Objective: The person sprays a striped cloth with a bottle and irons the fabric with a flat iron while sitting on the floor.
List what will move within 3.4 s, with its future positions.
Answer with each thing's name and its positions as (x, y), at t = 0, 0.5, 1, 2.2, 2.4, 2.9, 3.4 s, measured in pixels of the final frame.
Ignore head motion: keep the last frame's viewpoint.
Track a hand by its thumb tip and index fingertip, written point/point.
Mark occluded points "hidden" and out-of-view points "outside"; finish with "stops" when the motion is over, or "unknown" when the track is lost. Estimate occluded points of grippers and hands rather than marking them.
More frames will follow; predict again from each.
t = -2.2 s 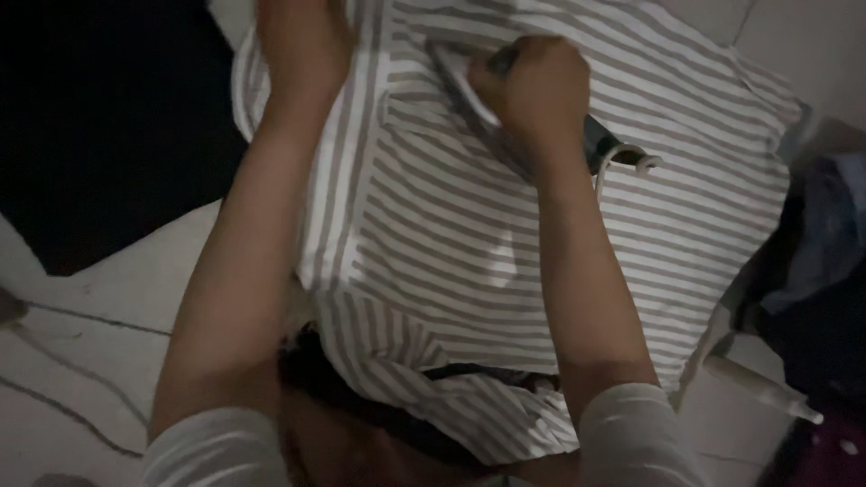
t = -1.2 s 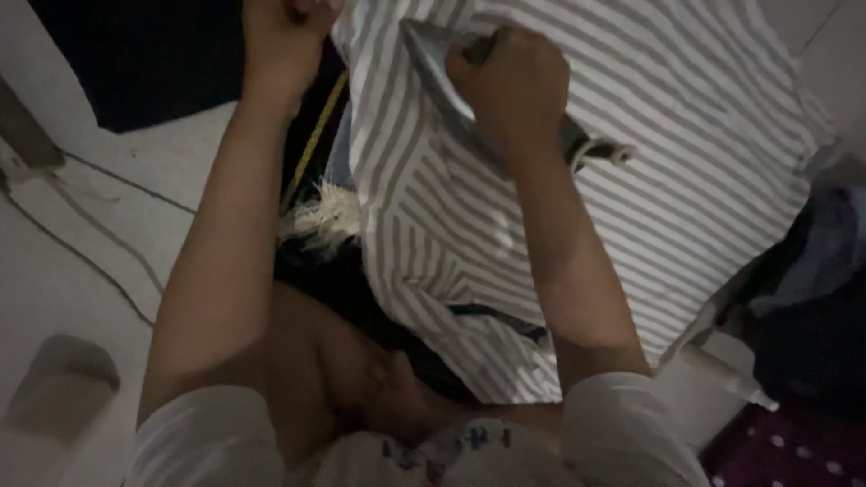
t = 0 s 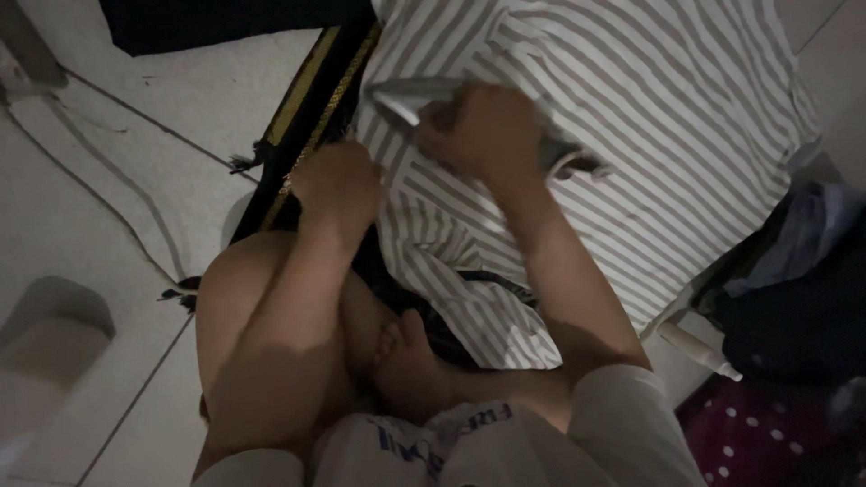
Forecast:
gray flat iron: (467, 129) (477, 181) (571, 233) (696, 310) (652, 286) (722, 296) (717, 198)
gray and white striped shirt: (568, 142) (564, 167) (532, 141) stops
left hand: (375, 171)/(355, 185) (335, 128)/(320, 130) (446, 126)/(482, 95) (520, 220)/(529, 169) (522, 198)/(532, 155) (558, 229)/(554, 175) (558, 230)/(558, 177)
right hand: (423, 110)/(463, 121) (433, 174)/(476, 178) (541, 215)/(575, 229) (693, 273)/(719, 292) (650, 259)/(660, 272) (731, 255)/(737, 280) (731, 147)/(741, 166)

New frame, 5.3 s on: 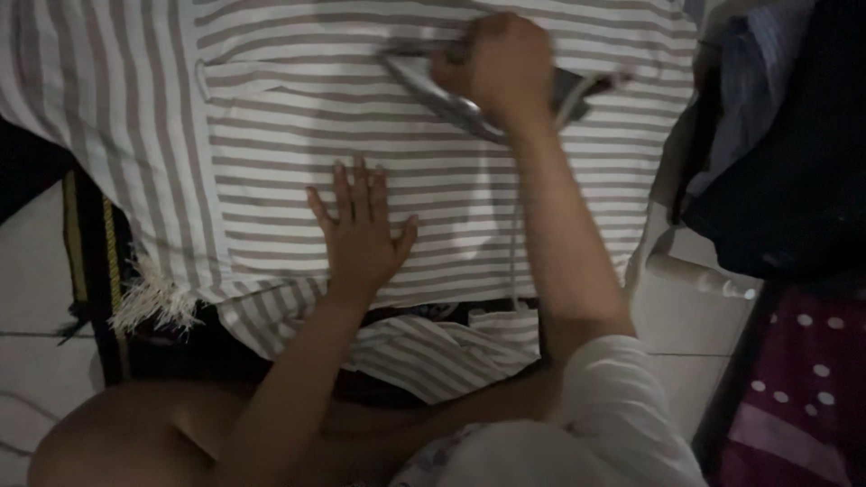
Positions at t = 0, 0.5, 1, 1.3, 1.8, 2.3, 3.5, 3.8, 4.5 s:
gray flat iron: (484, 89) (473, 71) (625, 138) (557, 210) (581, 214) (573, 238) (799, 454) (764, 425) (696, 396)
gray and white striped shirt: (379, 142) (379, 142) (379, 142) (379, 142) (379, 142) (379, 142) (379, 142) (379, 142) (347, 191)
left hand: (415, 213)/(379, 167) (401, 212)/(357, 170) (403, 205)/(365, 168) (403, 212)/(369, 170) (406, 213)/(380, 170) (392, 220)/(375, 196) outside/(760, 458) (736, 455)/(717, 420) (359, 344)/(362, 315)
right hand: (436, 58)/(474, 56) (457, 31)/(478, 42) (580, 115)/(593, 118) (515, 193)/(550, 199) (542, 177)/(571, 189) (541, 205)/(563, 217) (722, 406)/(705, 399) (707, 412)/(694, 406) (558, 336)/(568, 332)

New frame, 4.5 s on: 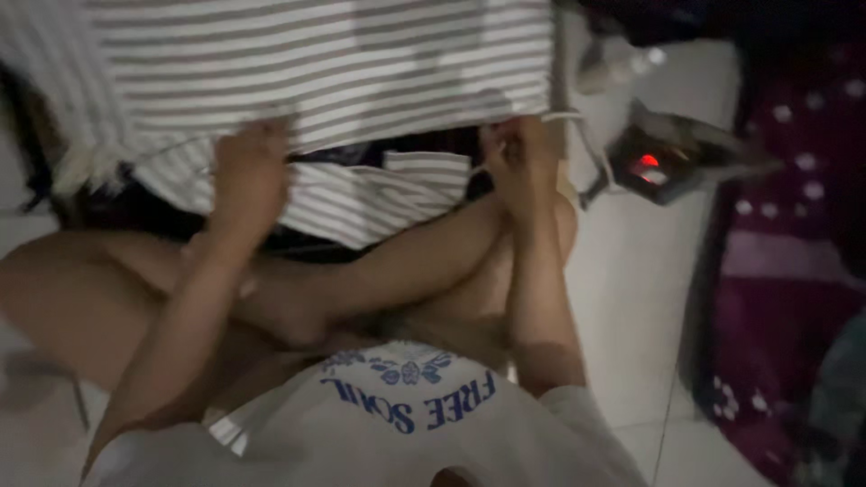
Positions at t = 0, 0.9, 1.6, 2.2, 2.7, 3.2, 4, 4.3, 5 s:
gray and white striped shirt: (318, 61) (331, 87) (328, 58) (329, 51) (358, 52) (323, 31) (273, 20) (275, 58) (275, 58)
left hand: (286, 161)/(285, 130) (105, 187)/(121, 168) (69, 109)/(59, 88) (58, 80)/(49, 59) (61, 110)/(44, 85) (49, 83)/(49, 75) (67, 74)/(52, 55) (339, 111)/(337, 68) (505, 161)/(516, 133)
right hand: (500, 147)/(511, 142) (468, 161)/(456, 146) (522, 75)/(528, 59) (521, 45)/(525, 26) (362, 198)/(379, 193) outside outside (347, 91)/(352, 27) (642, 233)/(684, 259)

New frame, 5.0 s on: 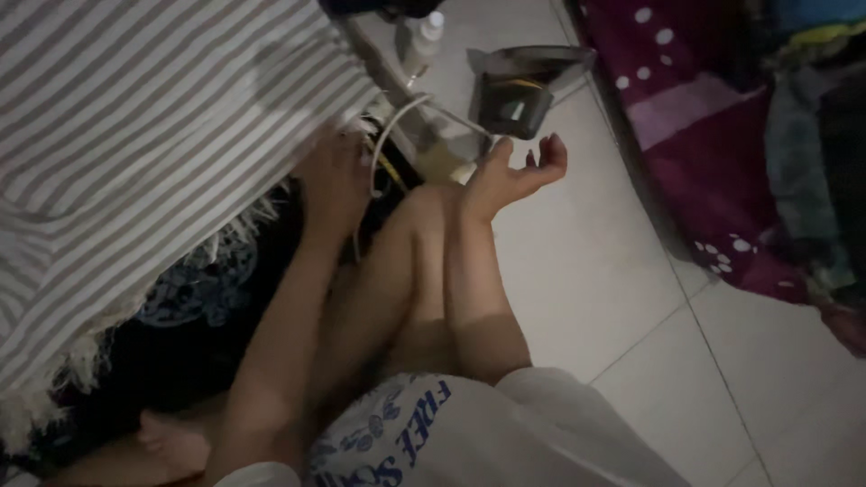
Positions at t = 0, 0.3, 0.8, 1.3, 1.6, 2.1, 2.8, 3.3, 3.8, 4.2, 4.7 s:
gray flat iron: (521, 89) (529, 91) (556, 54) (185, 127) (226, 182) (202, 190) (318, 113) (305, 113) (311, 129) (241, 201) (168, 272)
gray and white striped shirt: (122, 135) (122, 135) (122, 135) (122, 135) (122, 135) (122, 135) (122, 135) (122, 135) (122, 135) (122, 135) (164, 168)
left hand: (364, 165)/(355, 136) (535, 145)/(521, 114) (396, 226)/(388, 186) (83, 372)/(39, 354) (66, 343)/(13, 333) (88, 307)/(40, 295) (137, 278)/(106, 247) (132, 281)/(88, 255) (133, 283)/(83, 257) (126, 347)/(82, 318) outside
right hand: (507, 143)/(553, 140) (530, 129)/(529, 117) (529, 89)/(548, 73) (205, 156)/(152, 131) (217, 200)/(200, 177) (151, 221)/(179, 203) (266, 130)/(298, 112) (250, 123)/(286, 112) (264, 141)/(290, 116) (192, 231)/(223, 199) (86, 290)/(130, 269)

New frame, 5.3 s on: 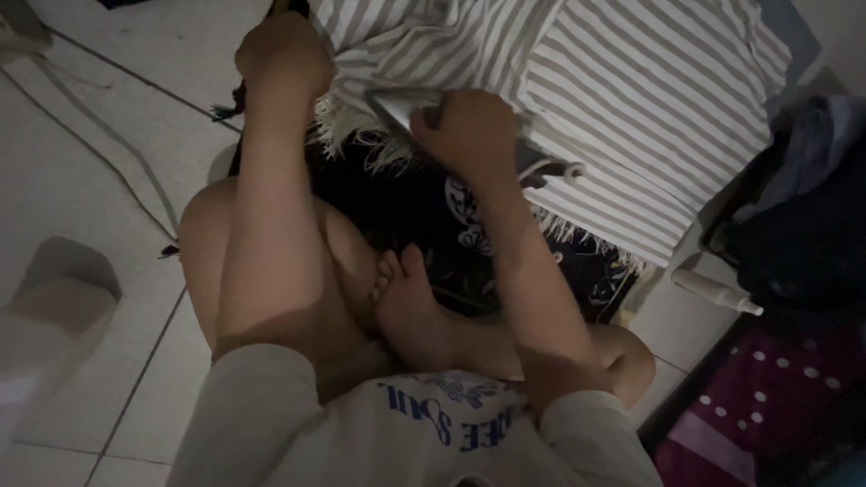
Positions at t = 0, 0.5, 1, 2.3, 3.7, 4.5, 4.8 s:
gray flat iron: (453, 135) (431, 126) (528, 127) (713, 215) (736, 161) (740, 135) (720, 200)
gray and white striped shirt: (555, 88) (557, 87) (566, 82) (581, 85) stops
left hand: (313, 64)/(299, 65) (311, 20)/(313, 36) (327, 67)/(316, 58) (567, 178)/(580, 123) (562, 190)/(575, 120) (566, 187)/(574, 120) (573, 184)/(577, 116)
right hand: (413, 119)/(449, 127) (388, 104)/(423, 114) (510, 82)/(514, 122) (671, 171)/(689, 184) (707, 110)/(720, 131) (731, 75)/(737, 90) (706, 147)/(709, 168)

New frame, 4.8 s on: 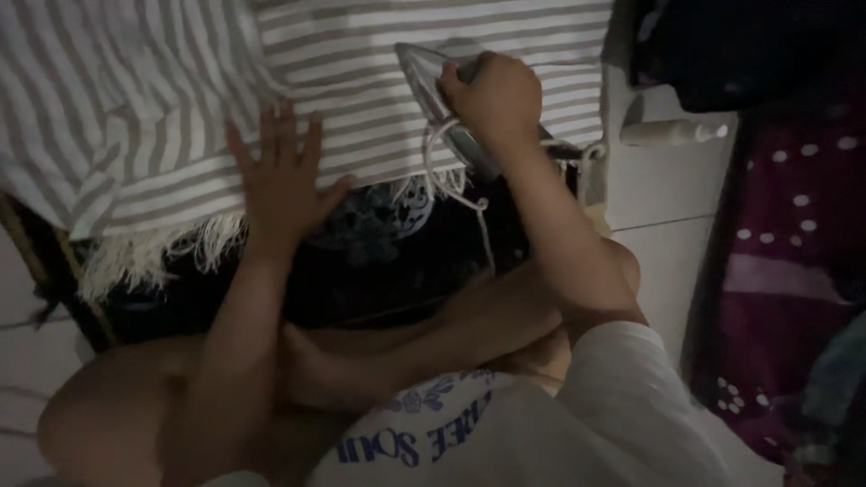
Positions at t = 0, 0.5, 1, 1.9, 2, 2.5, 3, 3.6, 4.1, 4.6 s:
gray flat iron: (471, 111) (579, 73) (501, 108) (523, 79) (563, 120) (684, 231) (648, 196) stops
gray and white striped shirt: (304, 74) (304, 74) (304, 74) (304, 74) (304, 74) (304, 74) (304, 74) (304, 74) (245, 50) (244, 52)
left hand: (355, 174)/(316, 111) (354, 177)/(314, 110) (335, 181)/(305, 126) (457, 179)/(454, 149) (571, 206)/(561, 174) (718, 293)/(693, 273) (648, 252)/(639, 237) (332, 214)/(333, 193) (203, 155)/(185, 128) (195, 136)/(167, 114)
right hand: (445, 63)/(472, 76) (571, 18)/(594, 34) (461, 91)/(490, 95) (556, 91)/(569, 92) (595, 153)/(591, 149) (648, 273)/(639, 263) (648, 303)/(644, 295) (556, 185)/(563, 179) outside outside

